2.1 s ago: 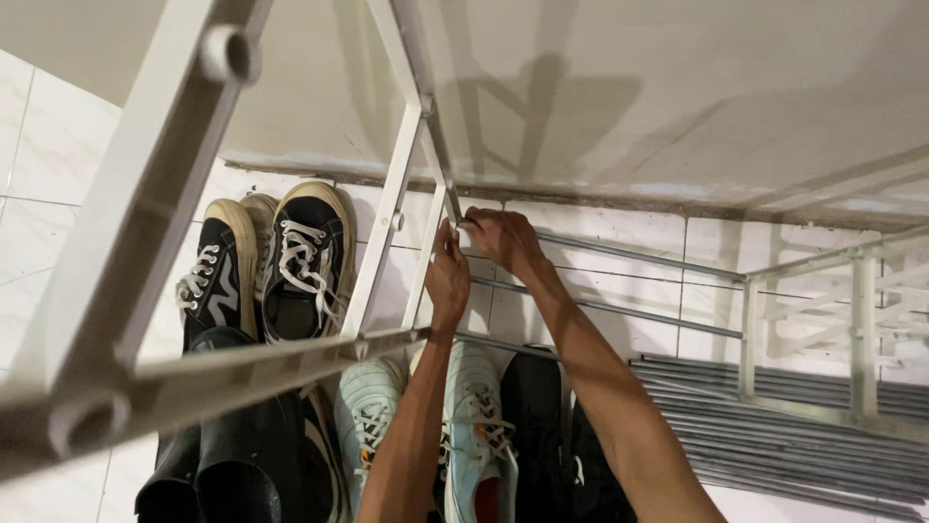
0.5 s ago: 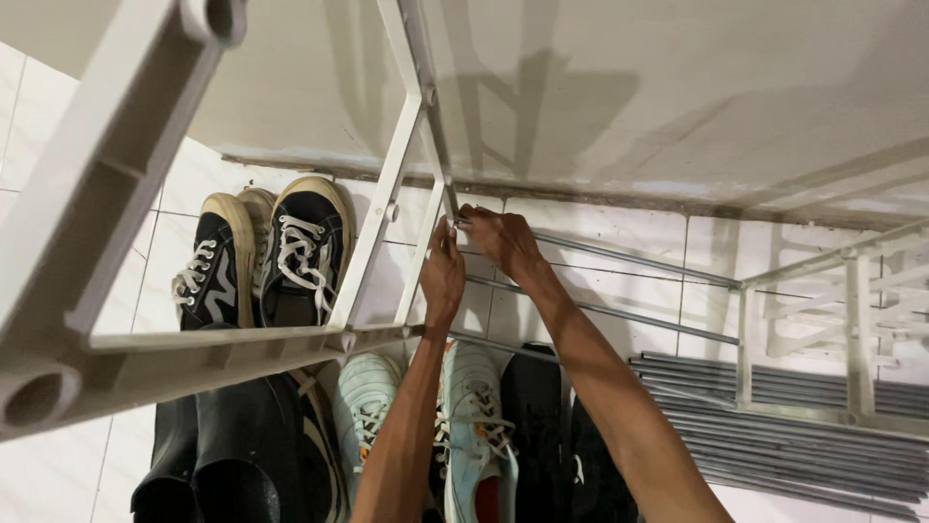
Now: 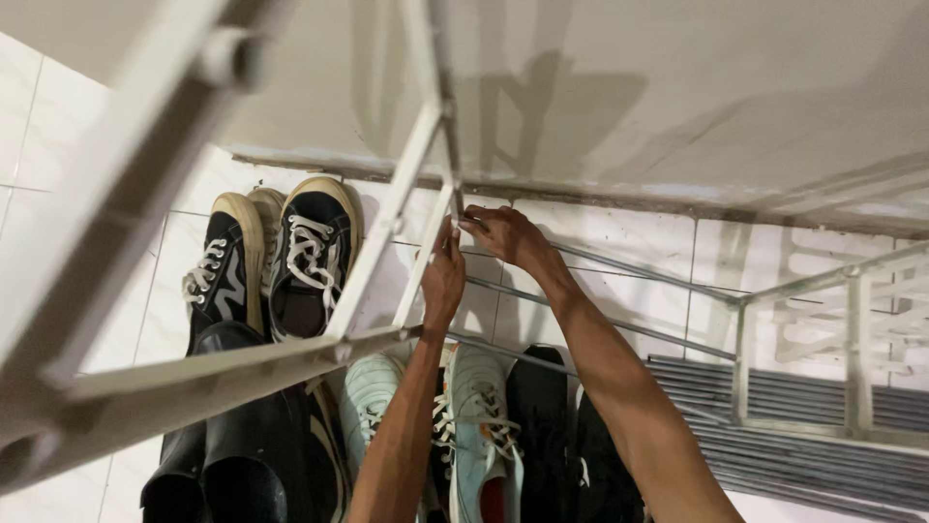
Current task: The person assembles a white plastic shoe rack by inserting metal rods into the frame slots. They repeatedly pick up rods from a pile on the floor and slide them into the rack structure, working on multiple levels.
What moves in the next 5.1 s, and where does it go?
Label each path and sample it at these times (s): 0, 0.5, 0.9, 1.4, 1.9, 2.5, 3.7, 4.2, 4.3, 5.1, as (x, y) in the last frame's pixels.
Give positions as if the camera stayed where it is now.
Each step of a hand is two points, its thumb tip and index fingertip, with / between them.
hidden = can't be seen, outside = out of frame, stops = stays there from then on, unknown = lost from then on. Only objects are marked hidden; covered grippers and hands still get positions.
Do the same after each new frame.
white plastic rack side frame: (385, 222) (367, 214) (371, 229) (366, 242) (340, 215) (312, 210) (335, 221) (333, 211) (329, 204) (319, 180)
gray metal rod: (598, 260) (595, 249) (596, 248) (598, 249) (609, 249) (613, 246) (589, 244) (588, 251) (586, 249) (593, 246)
left hand: (454, 232)/(445, 216) (448, 231)/(440, 217) (449, 230)/(441, 213) (450, 229)/(441, 215) (448, 226)/(440, 217) (444, 227)/(435, 215) (436, 225)/(429, 212) (438, 225)/(431, 214) (436, 227)/(428, 213) (433, 230)/(420, 223)
right hand: (465, 225)/(467, 216) (462, 221)/(464, 214) (472, 228)/(463, 219) (458, 218)/(465, 223) (458, 215)/(468, 215) (460, 219)/(454, 213) (450, 219)/(448, 210) (450, 217)/(454, 216) (450, 214)/(455, 219) (540, 241)/(546, 231)

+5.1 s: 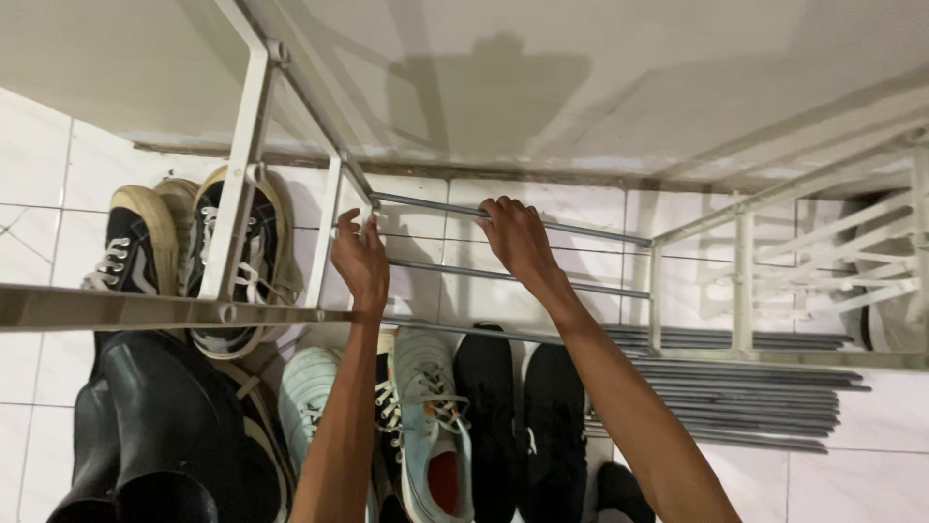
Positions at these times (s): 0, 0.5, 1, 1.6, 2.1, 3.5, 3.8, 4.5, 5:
white plastic rack side frame: (241, 174) (203, 178) (252, 143) (297, 151) (235, 194) (249, 196) (232, 196) (244, 201) (253, 217)
left hand: (372, 220)/(359, 213) (406, 235)/(403, 220) (373, 250)/(358, 227) (376, 250)/(368, 230) (362, 239)/(358, 226) (368, 235)/(364, 221) stops
right hand: (480, 222)/(485, 211) (513, 224)/(513, 211) (414, 268)/(412, 246) (390, 260)/(384, 251) (372, 244)/(379, 250) (387, 254)/(380, 242) (378, 246)/(385, 256) (390, 251)/(387, 241) (388, 247)/(397, 249)

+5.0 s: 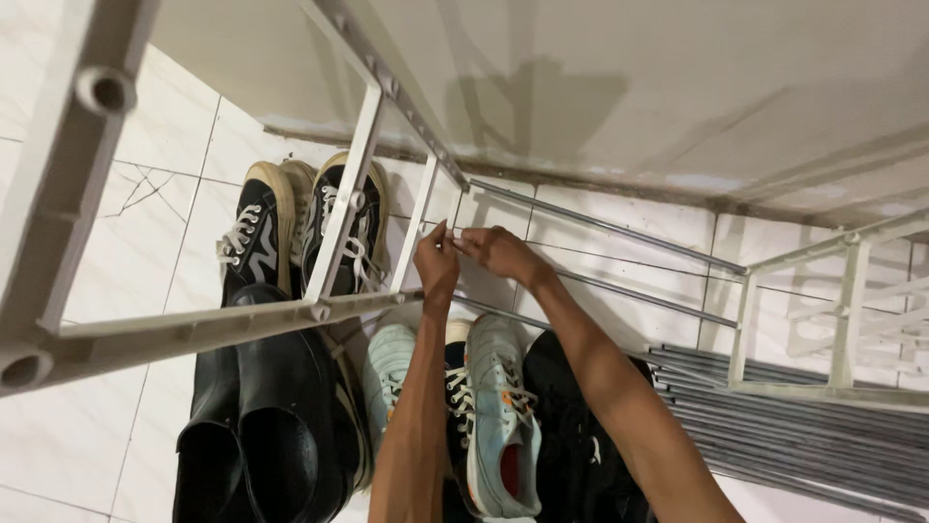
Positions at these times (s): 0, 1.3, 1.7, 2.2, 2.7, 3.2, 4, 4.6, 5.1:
white plastic rack side frame: (345, 198) (352, 156) (365, 124) (389, 100) (464, 90) (461, 101) (461, 105) (468, 95) (473, 89)
gray metal rod: (592, 282) (590, 280) (582, 305) (613, 309) stops
gray metal rod: (549, 327) (549, 327) (549, 327) (581, 410) (573, 429) (580, 394) (589, 364) (589, 373) (586, 363)
left hand: (448, 229)/(445, 217) (447, 224)/(449, 213) (446, 248)/(439, 223) (452, 285)/(447, 285) (464, 277)/(456, 261) (466, 277)/(457, 262) (463, 279)/(459, 268) (462, 275)/(458, 262) (459, 270)/(454, 259)
right hand: (463, 241)/(470, 243) (468, 225)/(475, 220) (488, 273)/(491, 254) (486, 299)/(468, 286) (503, 303)/(495, 286) (474, 282)/(475, 281) (478, 278)/(472, 279) (474, 284)/(469, 279) (470, 276)/(472, 274)

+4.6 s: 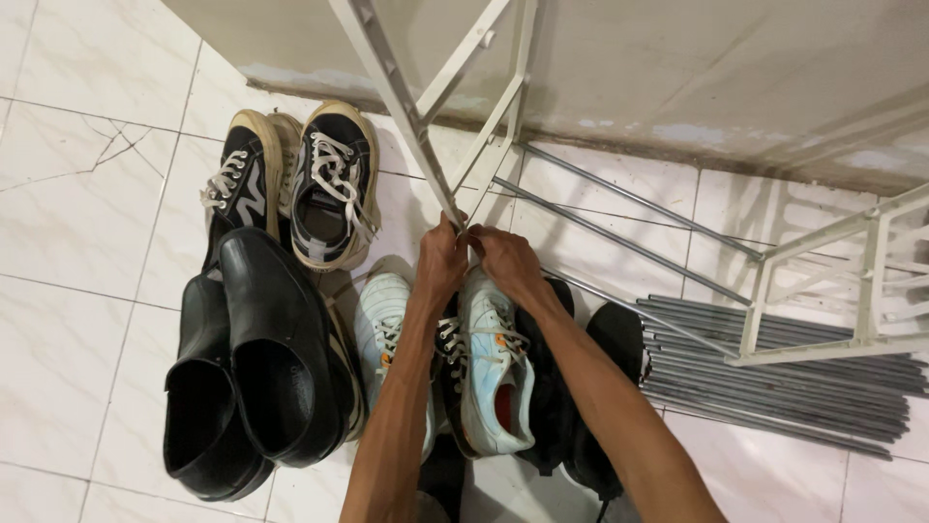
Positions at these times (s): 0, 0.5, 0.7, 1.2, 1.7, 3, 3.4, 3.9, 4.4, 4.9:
white plastic rack side frame: (476, 44) (482, 37) (487, 37) (483, 32) (483, 31) (436, 32) (441, 12) outside outside (662, 25)
gray metal rod: (605, 298) (597, 296) (602, 294) (601, 292) (603, 292) (623, 287) (615, 296) stops
left hand: (464, 230)/(461, 216) (462, 224)/(458, 212) (465, 224)/(458, 213) (465, 223)/(459, 211) (463, 218)/(458, 206) (431, 220)/(428, 210) (417, 218)/(415, 214) (445, 193)/(442, 171) (516, 174)/(515, 165) (513, 156)/(515, 158)
right hand: (476, 240)/(470, 235) (470, 233)/(472, 232) (474, 233)/(481, 228) (473, 230)/(477, 237) (474, 230)/(474, 220) (487, 243)/(491, 246) (519, 197)/(532, 179) (576, 155)/(581, 150) (642, 177)/(645, 187) (632, 185)/(635, 189)

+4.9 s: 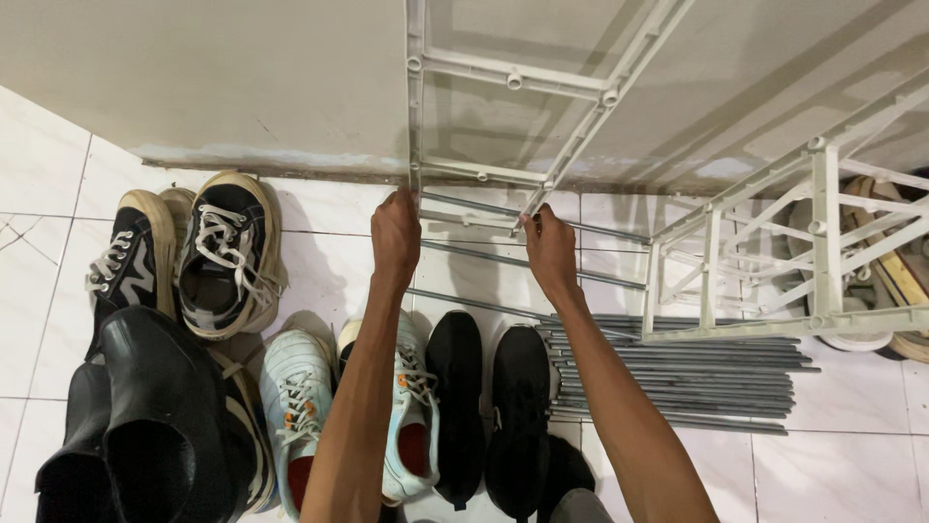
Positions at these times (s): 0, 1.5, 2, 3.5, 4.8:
white plastic rack side frame: (514, 78) (491, 105) (498, 90) (513, 120) (513, 120)
white plastic rack side frame: (824, 232) (824, 232) (824, 232) (825, 238) (848, 253)
gray metal rod: (520, 312) (520, 312) (520, 312) (547, 329) (537, 314)
left hand: (408, 201)/(412, 202) (417, 221)/(417, 227) (434, 235)/(430, 223) (637, 348)/(649, 336) (645, 343)/(649, 333)
right hand: (524, 216)/(529, 219) (530, 223)/(537, 230) (525, 244)/(537, 225) (672, 345)/(684, 340) (673, 344)/(683, 338)

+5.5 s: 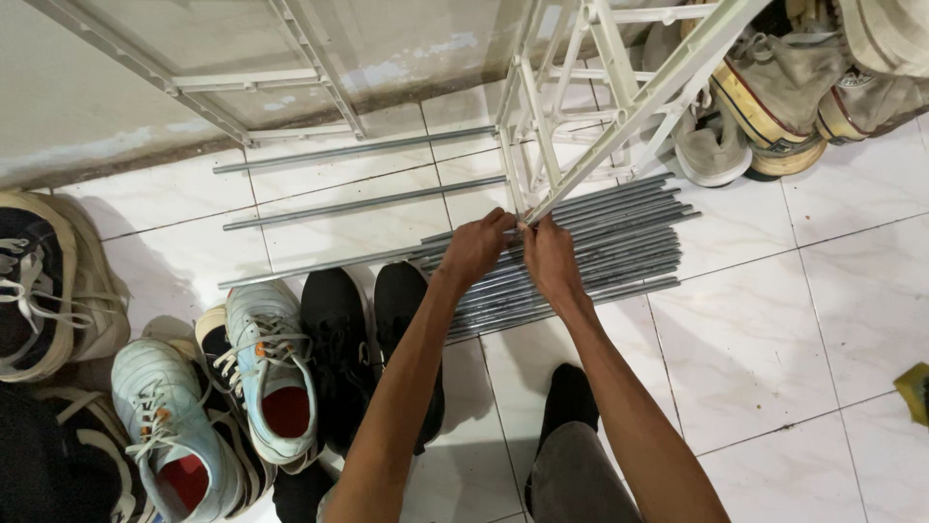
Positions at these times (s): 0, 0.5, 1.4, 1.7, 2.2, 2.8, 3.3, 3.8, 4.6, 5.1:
white plastic rack side frame: (614, 76) (631, 70) (621, 66) (620, 66) (631, 64) (617, 68) (634, 81) (635, 83) (610, 88) (610, 87)
gray metal rod: (369, 257) (361, 247) (364, 264) (370, 280) (364, 275) (367, 294) (364, 280) (354, 286) (345, 293) (412, 262)
left hand: (511, 238)/(511, 225) (511, 229)/(506, 233) (519, 229)/(512, 235) (518, 243)/(516, 232) (517, 242)/(516, 240) (515, 251)/(517, 239) (509, 248)/(513, 239) (508, 243)/(509, 235) (457, 280)/(456, 270) (466, 260)/(463, 246)

